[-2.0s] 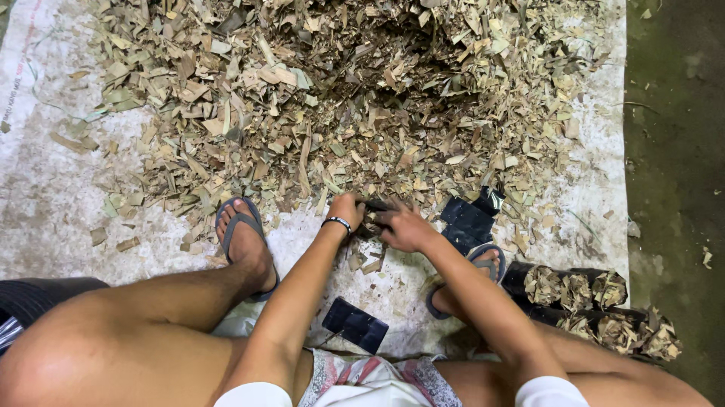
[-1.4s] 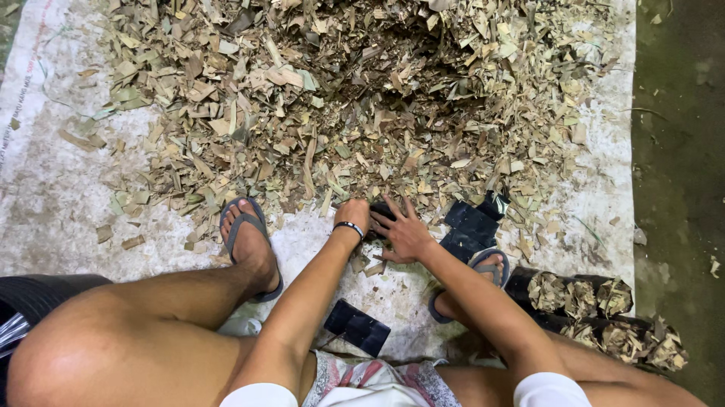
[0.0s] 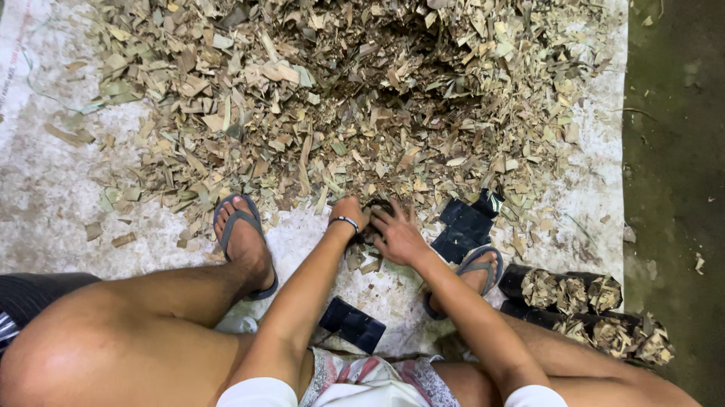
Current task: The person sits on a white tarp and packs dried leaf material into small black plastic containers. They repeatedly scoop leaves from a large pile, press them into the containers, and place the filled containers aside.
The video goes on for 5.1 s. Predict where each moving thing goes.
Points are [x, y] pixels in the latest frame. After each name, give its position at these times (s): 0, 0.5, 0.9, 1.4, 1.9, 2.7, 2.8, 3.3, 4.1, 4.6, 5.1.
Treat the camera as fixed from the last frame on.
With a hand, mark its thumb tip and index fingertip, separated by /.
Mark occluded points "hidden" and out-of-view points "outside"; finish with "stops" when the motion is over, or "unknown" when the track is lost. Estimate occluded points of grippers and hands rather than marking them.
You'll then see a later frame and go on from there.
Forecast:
small black plastic planting bag: [373, 217] [370, 226] [376, 218] [375, 223] [375, 223] [373, 230] [371, 233] [378, 230] [381, 220] [380, 222] [377, 232]
handful of dried leaves: hidden hidden hidden hidden hidden hidden hidden hidden hidden [416, 207] [384, 208]
left hand: [367, 214]/[358, 208] [360, 215]/[361, 213] [366, 214]/[358, 207] [365, 212]/[360, 203] [361, 218]/[360, 202] [366, 221]/[367, 208] [368, 221]/[367, 209] [370, 226]/[365, 201] [371, 223]/[377, 207] [373, 222]/[375, 203] [368, 226]/[368, 209]
right hand: [376, 242]/[373, 218] [361, 253]/[366, 229] [379, 239]/[378, 217] [373, 251]/[371, 241] [396, 186]/[421, 187] [326, 195]/[334, 131] [319, 195]/[325, 136] [356, 177]/[347, 159] [408, 200]/[435, 172] [415, 211]/[429, 189] [389, 220]/[393, 212]

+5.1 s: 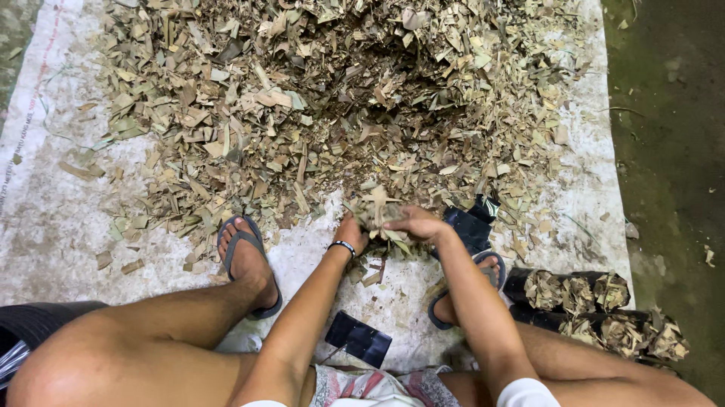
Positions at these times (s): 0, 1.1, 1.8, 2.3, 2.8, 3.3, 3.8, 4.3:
left hand: [366, 234]/[365, 218] [370, 241]/[378, 208] [366, 238]/[376, 210] [368, 219]/[363, 202] [368, 227]/[368, 216] [367, 228]/[365, 222] [372, 236]/[364, 231] [367, 231]/[360, 224]
right hand: [384, 226]/[389, 218] [382, 250]/[386, 215] [391, 256]/[374, 238] [388, 253]/[387, 237] [386, 234]/[381, 220] [387, 221]/[385, 211] [387, 244]/[377, 232] [384, 250]/[381, 241]

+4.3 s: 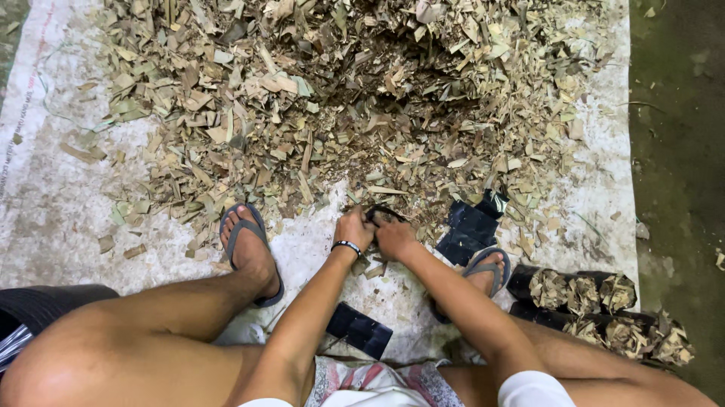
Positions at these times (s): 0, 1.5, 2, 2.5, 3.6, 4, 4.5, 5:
small black plastic planting bag: [379, 225] [378, 221] [378, 223] [374, 216] [375, 220] [376, 216] [376, 219] [370, 212]
left hand: [369, 223]/[362, 215] [367, 211]/[368, 205] [372, 211]/[370, 206] [365, 203]/[367, 198] [364, 208]/[368, 206] [362, 211]/[365, 194] [361, 214]/[374, 202] [361, 227]/[363, 191]
right hand: [386, 242]/[382, 232] [374, 253]/[382, 208] [369, 253]/[382, 221] [373, 253]/[373, 210] [369, 254]/[373, 214] [371, 245]/[374, 215] [413, 146]/[454, 137] [363, 127]/[403, 102]

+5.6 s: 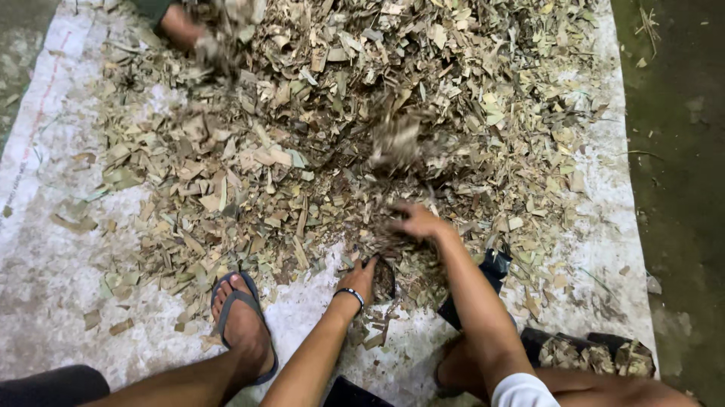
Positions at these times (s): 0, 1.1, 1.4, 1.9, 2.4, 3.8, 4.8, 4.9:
small black plastic planting bag: [382, 280] [387, 298] [385, 288] [325, 224] [324, 235] [365, 256] [369, 270] [374, 272]
left hand: [364, 291]/[374, 257] [367, 303]/[389, 273] [367, 295]/[381, 258] [330, 241]/[300, 219] [328, 252]/[299, 226] [357, 274]/[347, 237] [360, 286]/[358, 248] [362, 286]/[362, 248]
right hand: [386, 228]/[394, 204] [400, 228]/[418, 203] [417, 337]/[429, 327] [359, 352]/[353, 330] [379, 212]/[385, 184] [387, 280]/[396, 250] [385, 227]/[372, 212] [389, 222]/[387, 199]

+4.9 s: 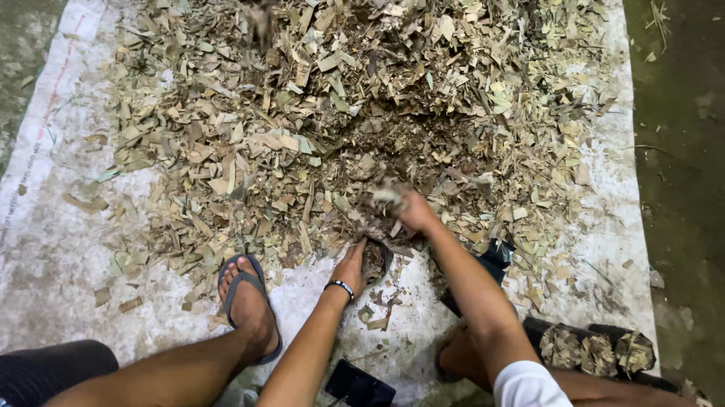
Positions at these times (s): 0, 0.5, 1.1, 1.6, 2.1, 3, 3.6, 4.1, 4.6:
small black plastic planting bag: [375, 261] [380, 259] [381, 264] [384, 264] [385, 263] [389, 269] [391, 267] [390, 269] [396, 272]
handful of dried leaves: hidden hidden hidden hidden hidden hidden hidden [399, 217] [412, 230]
left hand: [362, 275]/[364, 236] [364, 277]/[369, 237] [366, 280]/[374, 240] [369, 281]/[377, 240] [370, 279]/[378, 239] [375, 284]/[383, 244] [374, 282]/[384, 242] [379, 281]/[388, 245] [384, 277]/[389, 245]
right hand: [392, 210]/[391, 186] [377, 198]/[412, 155] [401, 186]/[415, 176] [395, 225]/[434, 192] [402, 212]/[402, 186] [409, 236]/[396, 199] [398, 245]/[380, 204] [407, 231]/[397, 221] [418, 233]/[420, 227]

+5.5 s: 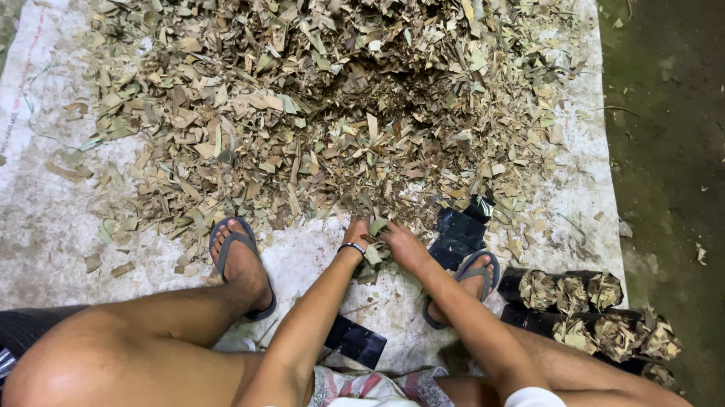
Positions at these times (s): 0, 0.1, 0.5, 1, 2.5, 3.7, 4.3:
small black plastic planting bag: [377, 245] [377, 245] [372, 243] [371, 239] [367, 235] stops
left hand: [375, 228]/[373, 218] [373, 227]/[375, 215] [368, 212]/[368, 215] [366, 239]/[370, 211] [355, 228]/[356, 212] [348, 215]/[348, 210] [369, 233]/[366, 216]
right hand: [395, 246]/[383, 239] [391, 240]/[385, 238] [375, 247]/[388, 203] [379, 242]/[374, 238] [378, 229]/[377, 208] [369, 246]/[374, 232] [379, 240]/[363, 221]

